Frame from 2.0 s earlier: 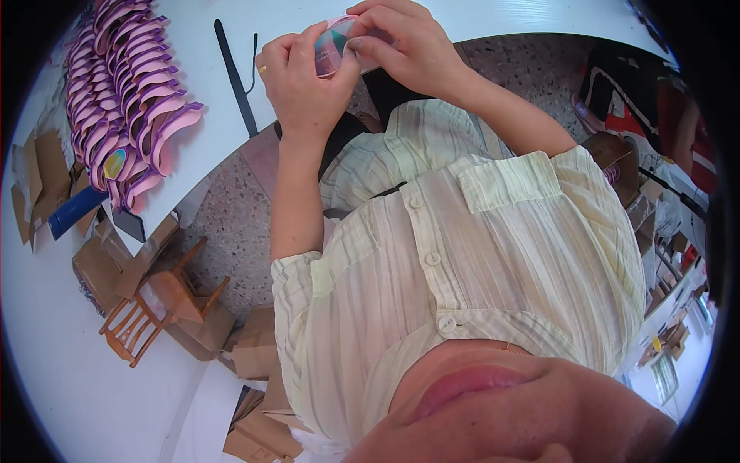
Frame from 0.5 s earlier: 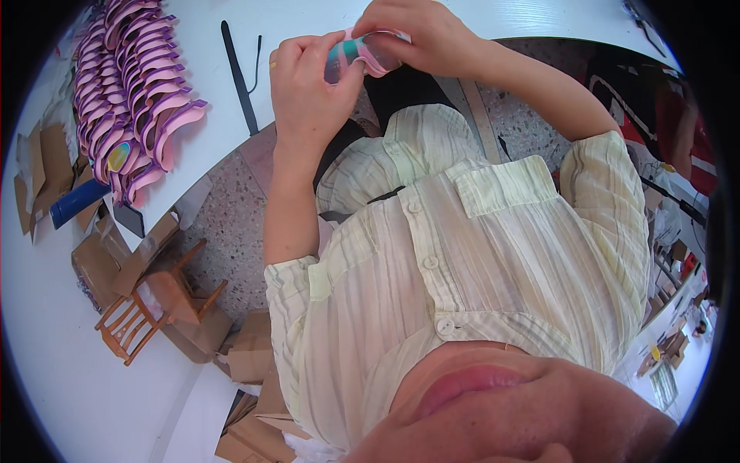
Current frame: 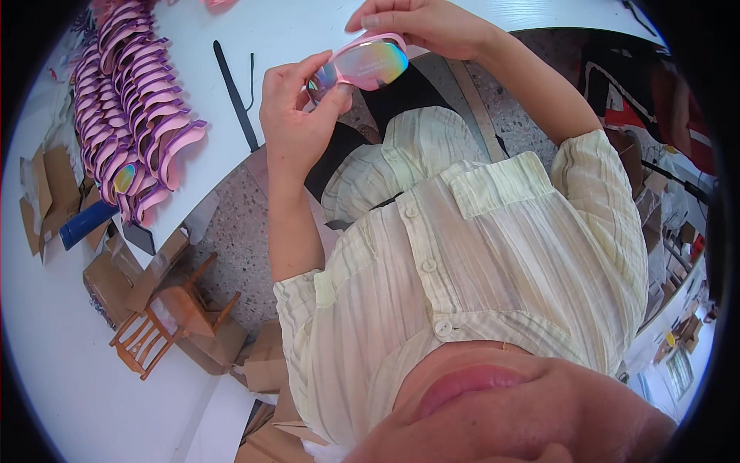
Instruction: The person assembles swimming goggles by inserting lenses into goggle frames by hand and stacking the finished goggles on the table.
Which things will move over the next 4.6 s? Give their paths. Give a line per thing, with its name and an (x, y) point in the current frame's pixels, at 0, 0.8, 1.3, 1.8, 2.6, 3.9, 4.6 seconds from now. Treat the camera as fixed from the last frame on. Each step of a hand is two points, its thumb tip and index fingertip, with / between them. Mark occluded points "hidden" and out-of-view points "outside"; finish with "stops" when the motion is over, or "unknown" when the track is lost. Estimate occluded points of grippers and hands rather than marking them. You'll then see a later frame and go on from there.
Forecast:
pink goggle gasket with mirrored lens: (356, 67) (351, 60) (339, 47) (347, 34) (362, 42) (363, 68) (365, 72)
left hand: (343, 91)/(330, 56) (328, 83)/(316, 45) (319, 72)/(302, 40) (335, 58)/(314, 30) (352, 66)/(330, 37) (371, 99)/(345, 54) (375, 93)/(351, 55)
right hand: (364, 21)/(349, 36) (389, 38)/(360, 32) (378, 58)/(352, 33) (359, 58)/outside (375, 62)/(372, 8) (370, 61)/(368, 40) (375, 60)/(363, 40)

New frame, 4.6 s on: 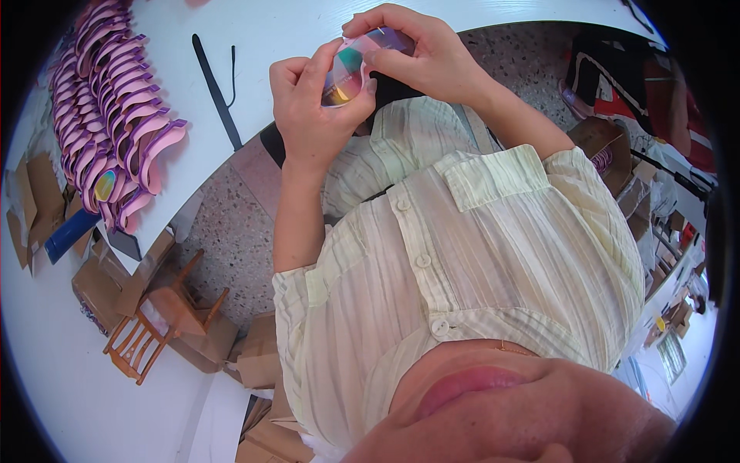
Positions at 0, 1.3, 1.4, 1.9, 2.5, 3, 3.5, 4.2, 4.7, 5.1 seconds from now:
pink goggle gasket with mirrored lens: (355, 64) (316, 49) (312, 42) (333, 132) (333, 110) (333, 113) (327, 110) (328, 116) (329, 112) (334, 120)
purple goggle frame: hidden hidden hidden hidden (361, 98) (350, 114) (337, 108) (331, 116) (331, 114) (335, 122)
left hand: (365, 86)/(340, 46) (332, 66)/(297, 35) (310, 69)/(275, 42) (315, 153)/(302, 118) (308, 106)/(296, 83) (344, 115)/(342, 98) (344, 121)/(324, 117) (323, 119)/(298, 114) (323, 112)/(317, 109) (334, 130)/(309, 123)
right hand: (366, 51)/(354, 30) (318, 23)/(309, 11) outside unknown

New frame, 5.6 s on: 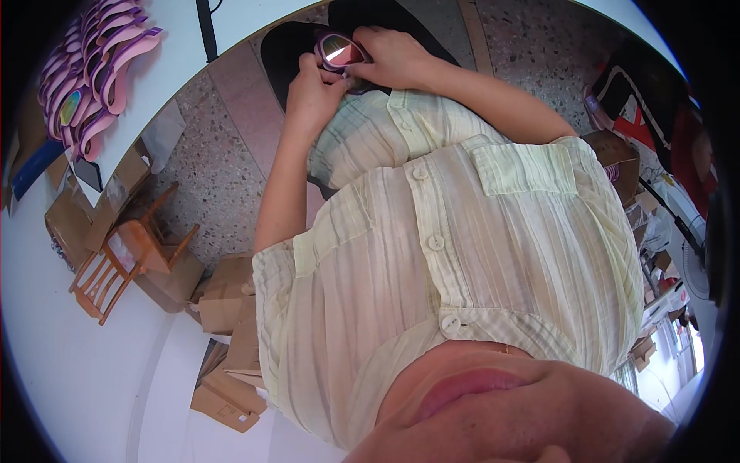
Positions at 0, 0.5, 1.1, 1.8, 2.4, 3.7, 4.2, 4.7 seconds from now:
pink goggle gasket with mirrored lens: (339, 53) (339, 50) (355, 56) (363, 54) (360, 75) outside outside outside
purple goggle frame: (340, 54) (339, 50) (355, 56) (363, 54) (360, 74) outside outside outside
left hand: (349, 82)/(325, 69) (284, 71)/(286, 60) (328, 45)/(326, 36) (339, 43)/(343, 34) (339, 62)/(338, 64) outside outside outside
right hand: (353, 67)/(359, 48) (351, 70)/(333, 69) (357, 33)/(359, 20) (366, 32)/(364, 29) (376, 62)/(363, 60) outside outside outside

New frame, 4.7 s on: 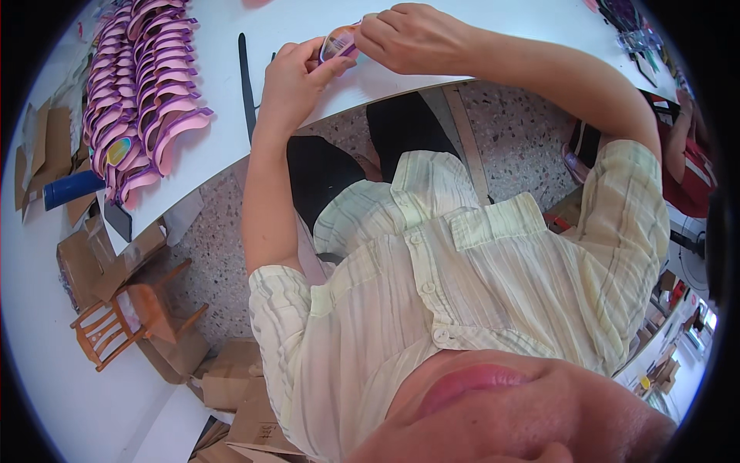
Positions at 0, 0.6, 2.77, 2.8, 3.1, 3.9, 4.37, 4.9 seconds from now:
pink goggle gasket with mirrored lens: (347, 43) (370, 46) (381, 57) (381, 58) (381, 61) (388, 60) (389, 56) (375, 65)
purple goggle frame: (347, 44) (370, 46) (381, 57) (381, 58) (381, 61) (388, 60) (389, 56) (375, 67)
left hand: (349, 65)/(332, 45) (366, 74)/(336, 41) (362, 84)/(342, 40) (364, 84)/(343, 39) (362, 84)/(346, 38) (364, 84)/(350, 39) (373, 84)/(352, 39) (379, 83)/(363, 42)
right hand: (387, 39)/(370, 33) (398, 64)/(385, 43) (418, 62)/(407, 22) (417, 62)/(406, 22) (419, 51)/(410, 25) (417, 33)/(418, 25) (414, 34)/(411, 22) (381, 51)/(382, 42)

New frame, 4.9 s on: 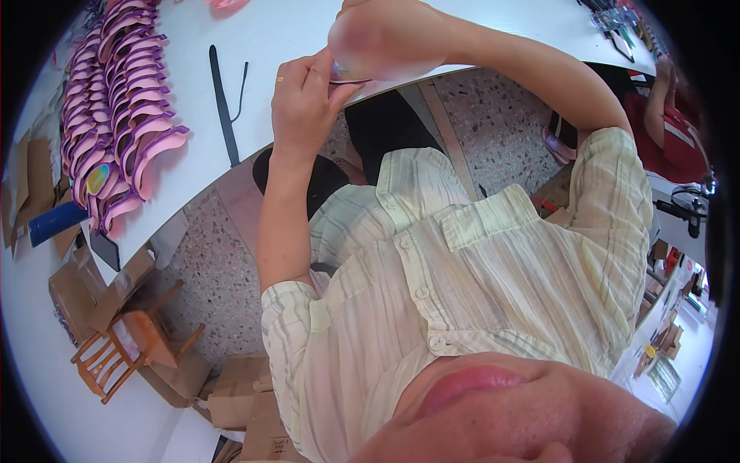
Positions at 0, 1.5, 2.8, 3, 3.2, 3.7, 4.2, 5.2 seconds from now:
pink goggle gasket with mirrored lens: (350, 66) (356, 51) (362, 77) (367, 81) (377, 96) (389, 119) (381, 115) (382, 111)
purple goggle frame: (350, 68) (356, 51) (362, 77) (367, 81) (377, 96) (390, 116) (381, 115) (382, 111)
left hand: (356, 84)/(337, 43) (351, 78)/(319, 42) (357, 105)/(335, 57) (363, 115)/(335, 65) (372, 125)/(346, 73) (371, 144)/(355, 88) (367, 145)/(350, 88) (384, 134)/(364, 92)
right hand: (356, 51)/(356, 41) (395, 67)/(381, 58) (383, 97)/(353, 30) (389, 75)/(364, 27) (388, 52)/(381, 49) (420, 95)/(421, 81) (424, 152)/(385, 58) (377, 105)/(376, 97)

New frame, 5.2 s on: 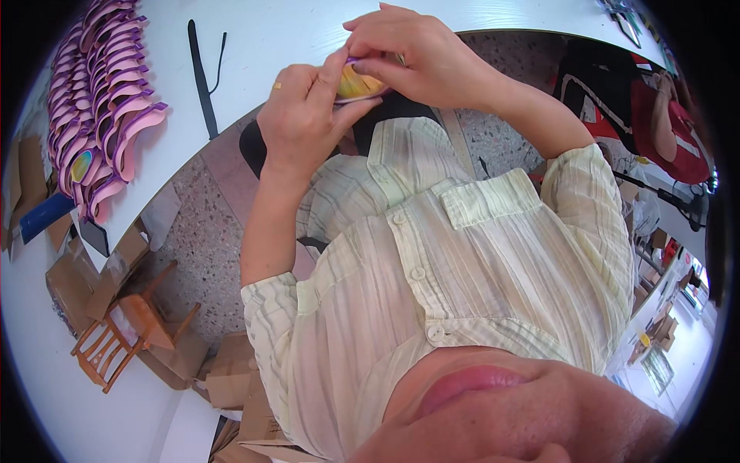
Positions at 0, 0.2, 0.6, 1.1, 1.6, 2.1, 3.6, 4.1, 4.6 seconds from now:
pink goggle gasket with mirrored lens: (368, 74) (360, 70) (354, 71) (365, 98) (358, 109) (358, 100) (361, 91) (339, 88) (309, 84)
purple goggle frame: (368, 74) (360, 70) (354, 71) (365, 98) (358, 109) (358, 100) (361, 91) (339, 88) (309, 84)
left hand: (372, 99)/(348, 54) (359, 90)/(334, 45) (354, 101)/(314, 55) (367, 124)/(345, 67) (363, 129)/(345, 85) (355, 136)/(314, 78) (349, 124)/(313, 78) (335, 122)/(291, 78) (323, 116)/(271, 73)
right hand: (362, 67)/(361, 59) (359, 60)/(349, 39) (385, 85)/(364, 14) (384, 118)/(378, 76) (374, 135)/(364, 93) (376, 128)/(364, 59) (383, 54)/(378, 46) (367, 118)/(336, 47) (314, 72)/(314, 57)

